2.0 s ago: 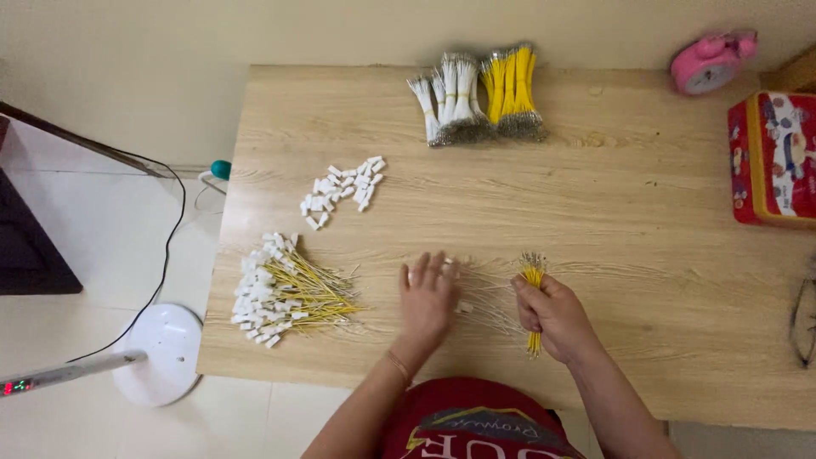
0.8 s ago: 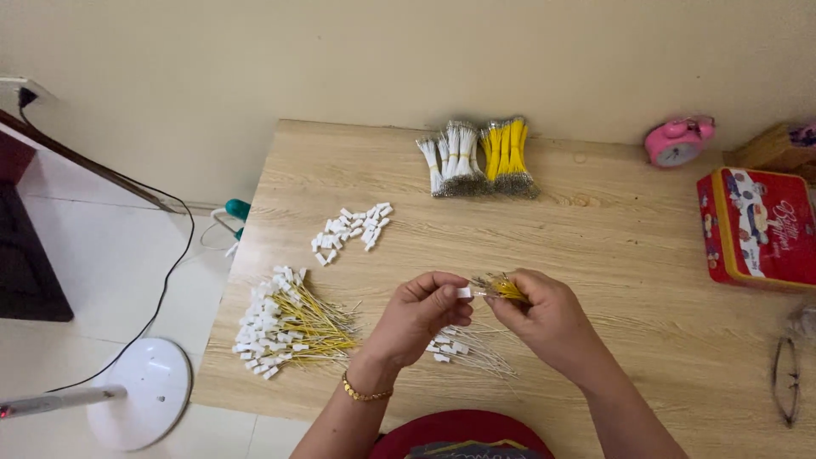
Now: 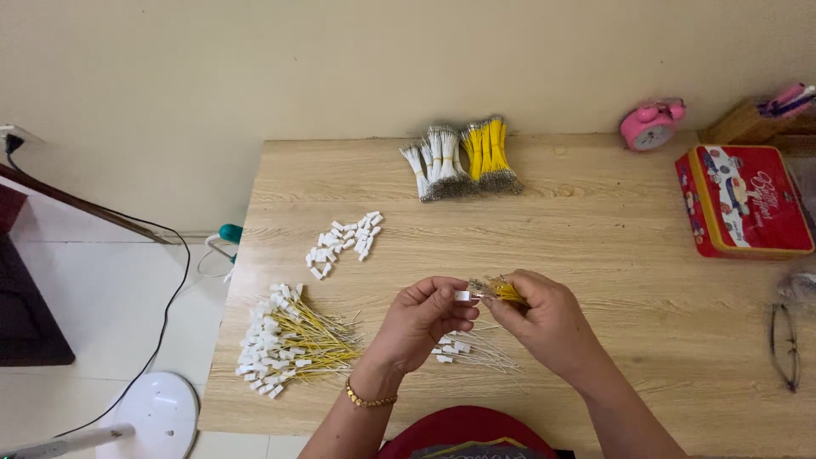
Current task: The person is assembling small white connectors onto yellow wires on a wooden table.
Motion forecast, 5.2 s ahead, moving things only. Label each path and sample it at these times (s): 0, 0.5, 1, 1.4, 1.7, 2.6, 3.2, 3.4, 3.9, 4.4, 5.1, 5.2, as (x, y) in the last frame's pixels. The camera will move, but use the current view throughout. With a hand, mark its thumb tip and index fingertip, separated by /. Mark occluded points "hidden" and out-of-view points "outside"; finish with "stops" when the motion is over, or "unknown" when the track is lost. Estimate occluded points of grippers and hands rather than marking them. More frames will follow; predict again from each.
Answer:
bunch of yellow wires: (504, 292) (497, 295) (487, 299) (505, 266) (555, 267) (519, 283) (506, 297) (500, 298) (502, 295) (500, 291) (554, 252) (559, 255)
white connector with wire: hidden hidden hidden hidden hidden (456, 298) (462, 298) (463, 298) (463, 295) (468, 298) (444, 285) (441, 288)
left hand: (447, 290)/(462, 286) (450, 292)/(461, 288) (455, 298)/(464, 296) (457, 279)/(459, 279) (443, 279)/(439, 265) (461, 308)/(462, 297) (448, 293)/(459, 290) (447, 292)/(459, 287) (446, 287)/(458, 285) (456, 290)/(462, 288) (449, 279)/(448, 276) (446, 282)/(446, 279)
right hand: (491, 305)/(504, 312) (491, 312)/(489, 306) (488, 312)/(487, 304) (506, 276)/(504, 278) (549, 270)/(552, 280) (498, 293)/(501, 293) (494, 311)/(490, 302) (493, 313)/(486, 297) (490, 307)/(490, 301) (487, 304)/(491, 299) (545, 258)/(535, 259) (551, 259)/(543, 260)

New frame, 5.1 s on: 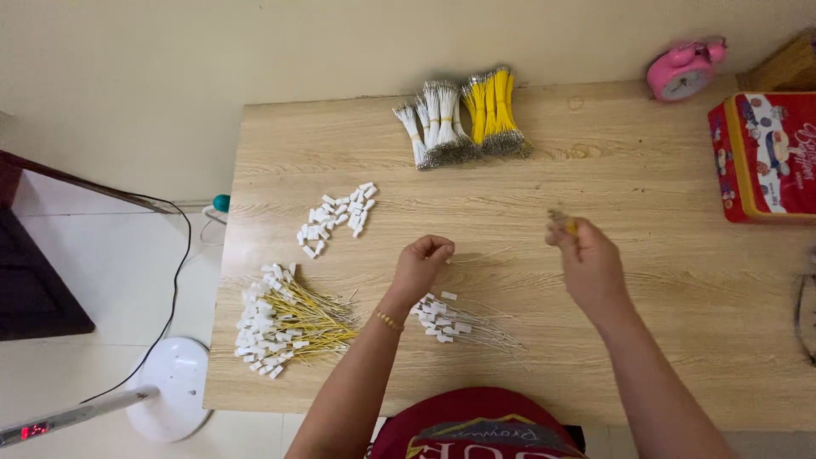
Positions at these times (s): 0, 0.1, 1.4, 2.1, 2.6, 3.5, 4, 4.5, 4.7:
bunch of yellow wires: (569, 227) (574, 229) (516, 268) (510, 270) (503, 270) (488, 265) (566, 238) (532, 277) (529, 281)
white connector with wire: hidden hidden (464, 301) (462, 286) (475, 287) (468, 265) (446, 254) stops
left hand: (453, 254)/(452, 249) (451, 255)/(451, 251) (469, 277)/(473, 275) (456, 267)/(461, 258) (466, 270)/(467, 266) (469, 265)/(466, 263) (437, 255)/(437, 250) (426, 301)/(425, 290) (425, 303)/(426, 294)
right hand: (557, 234)/(547, 235) (564, 234)/(555, 235) (499, 273)/(498, 283) (492, 286)/(497, 282) (495, 284)/(496, 281) (486, 276)/(484, 275) (557, 239)/(550, 245) (519, 271)/(521, 272) (509, 277)/(511, 276)

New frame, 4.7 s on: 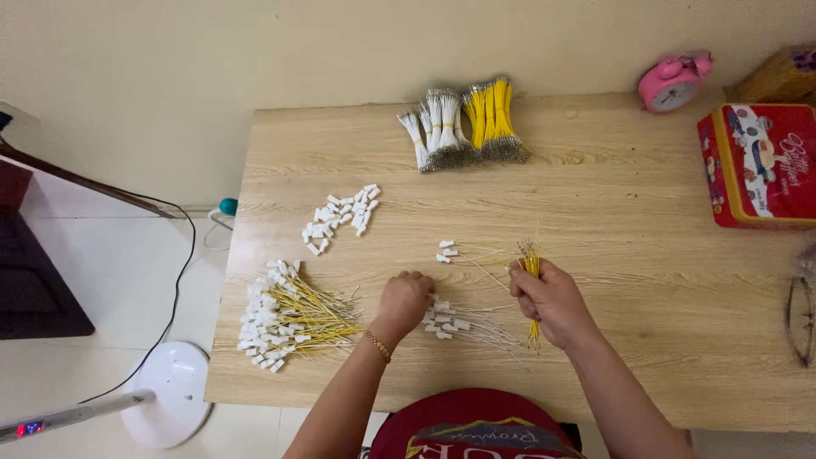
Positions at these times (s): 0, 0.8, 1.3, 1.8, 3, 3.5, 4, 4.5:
bunch of yellow wires: (532, 275) (508, 278) (508, 283) (502, 277) (566, 233) (526, 273) (516, 281) (509, 278)
white connector with wire: hidden (467, 280) (473, 284) (475, 281) (457, 254) hidden hidden hidden
left hand: (429, 301)/(430, 292) (465, 290)/(466, 271) (468, 294)/(470, 277) (469, 287)/(471, 273) (463, 260)/(466, 249) (455, 305)/(447, 298) (452, 314)/(452, 305) (465, 292)/(472, 281)
right hand: (512, 271)/(514, 271) (493, 292)/(496, 287) (498, 295)/(500, 288) (490, 290)/(499, 285) (557, 234)/(549, 242) (515, 286)/(516, 286) (498, 287)/(499, 287) (491, 288)/(498, 295)

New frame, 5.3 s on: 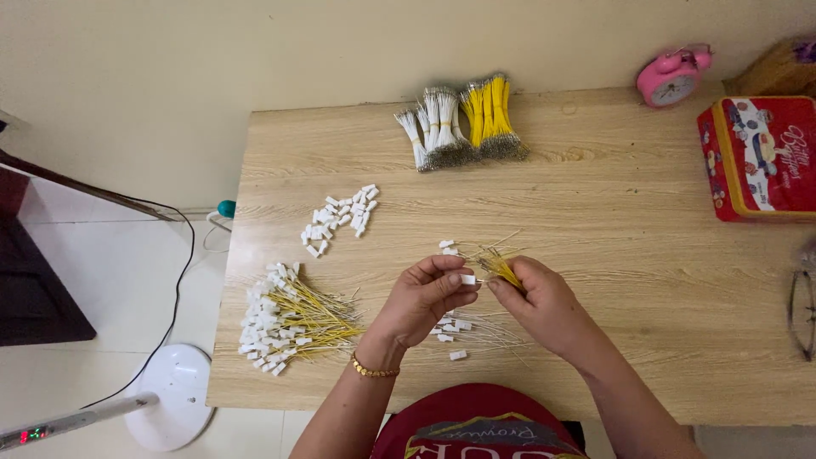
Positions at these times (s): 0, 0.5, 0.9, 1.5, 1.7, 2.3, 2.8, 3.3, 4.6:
bunch of yellow wires: (505, 273) (494, 277) (493, 277) (495, 273) (553, 237) (517, 280) (510, 289) (508, 288) (512, 282)
white connector with wire: (468, 279) (470, 281) (469, 279) (475, 279) (463, 259) hidden hidden hidden hidden
left hand: (456, 278)/(459, 261) (459, 278)/(460, 271) (459, 275)/(462, 266) (468, 276)/(468, 270) (460, 259)/(461, 250) (452, 309)/(444, 302) (446, 319)/(445, 308) (473, 298)/(479, 286) (464, 280)/(474, 277)
right hand: (499, 289)/(496, 288) (491, 290)/(490, 282) (487, 286)/(490, 282) (492, 283)/(493, 284) (543, 243)/(533, 241) (508, 294)/(509, 292) (493, 298)/(501, 299) (489, 296)/(495, 300) (497, 295)/(502, 299)

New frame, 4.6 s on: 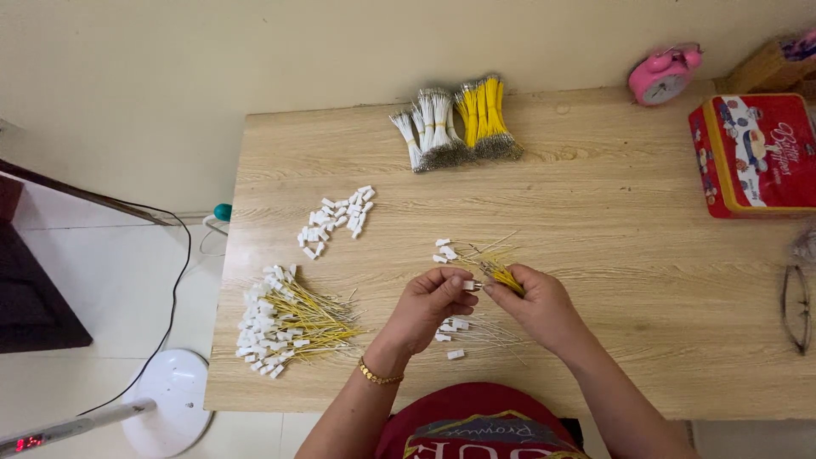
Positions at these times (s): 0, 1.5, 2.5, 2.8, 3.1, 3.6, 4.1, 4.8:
bunch of yellow wires: (506, 279) (532, 240) (507, 283) (502, 286) (498, 284) (505, 279) (504, 282) (507, 275)
white connector with wire: (469, 284) (457, 262) (449, 264) (449, 264) (449, 264) (449, 264) hidden hidden
left hand: (459, 278)/(468, 275) (461, 266)/(461, 260) (460, 309)/(464, 298) (474, 295)/(474, 285) (472, 286)/(474, 284) (472, 283)/(476, 286) (468, 285)/(466, 269) (462, 280)/(457, 267)
right hand: (492, 293)/(496, 296) (523, 247)/(520, 249) (492, 290)/(496, 291) (489, 300)/(490, 296) (489, 300)/(487, 295) (487, 283)/(494, 290) (490, 291)/(496, 304) (493, 292)/(499, 289)

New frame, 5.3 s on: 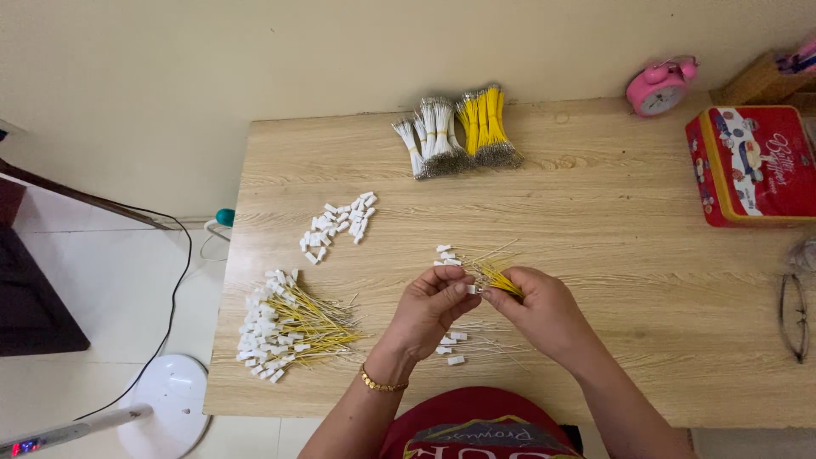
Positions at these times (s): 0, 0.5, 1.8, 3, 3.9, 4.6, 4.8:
bunch of yellow wires: (501, 280) (494, 279) (531, 290) (505, 296) (505, 292) (499, 301) (495, 302)
left hand: (465, 285)/(460, 273) (472, 289)/(465, 277) (456, 341)/(455, 330) (469, 300)/(475, 303) (460, 289)/(464, 284) (452, 278)/(462, 295) (455, 279)/(461, 299)
right hand: (489, 299)/(494, 299) (488, 295)/(492, 301) (512, 291)/(515, 290) (486, 314)/(488, 313) (492, 307)/(497, 304) (488, 308)/(493, 301) (483, 311)/(489, 305)

